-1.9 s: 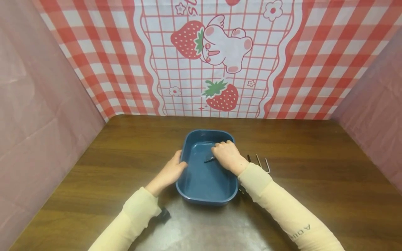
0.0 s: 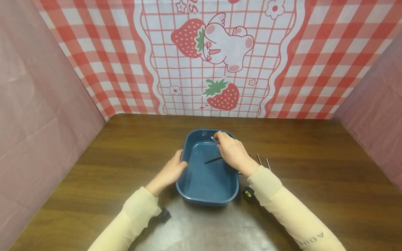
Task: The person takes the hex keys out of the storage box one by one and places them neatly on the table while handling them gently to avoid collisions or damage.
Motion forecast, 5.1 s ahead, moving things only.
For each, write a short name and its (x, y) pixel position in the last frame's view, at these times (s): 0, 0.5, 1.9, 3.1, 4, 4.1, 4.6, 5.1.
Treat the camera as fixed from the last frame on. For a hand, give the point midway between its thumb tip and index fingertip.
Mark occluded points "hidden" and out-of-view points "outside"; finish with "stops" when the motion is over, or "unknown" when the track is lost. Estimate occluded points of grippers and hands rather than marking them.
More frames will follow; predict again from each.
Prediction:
short thick silver hex key: (214, 139) (218, 140) (253, 134) (274, 147) (277, 165) stops
right hand: (219, 141) (223, 142) (257, 134) (276, 144) (279, 160) stops

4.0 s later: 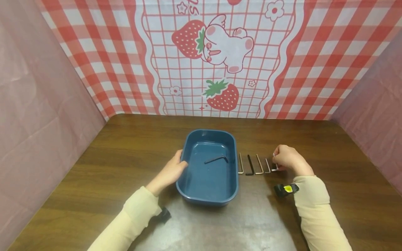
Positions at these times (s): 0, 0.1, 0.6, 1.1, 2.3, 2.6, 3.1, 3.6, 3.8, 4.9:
right hand: (278, 160) (278, 161) (279, 162) (278, 163) (278, 164) (280, 161) (271, 150) (260, 141) (253, 137) (218, 145)

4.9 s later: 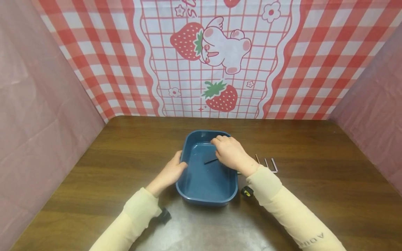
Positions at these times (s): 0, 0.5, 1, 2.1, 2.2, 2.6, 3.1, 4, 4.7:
long black hex key: (215, 160) (215, 160) (213, 161) (213, 160) (213, 160) (213, 157) (211, 150) (225, 147) (236, 139)
right hand: (217, 146) (215, 151) (218, 155) (220, 156) (220, 157) (220, 155) (216, 150) (225, 147) (240, 142)

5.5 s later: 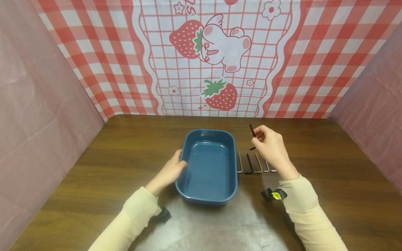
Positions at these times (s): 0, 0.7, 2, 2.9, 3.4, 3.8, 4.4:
long black hex key: (254, 135) (270, 135) (285, 157) (284, 159) (283, 160) (281, 161) hidden
right hand: (257, 136) (273, 135) (287, 159) (288, 162) stops

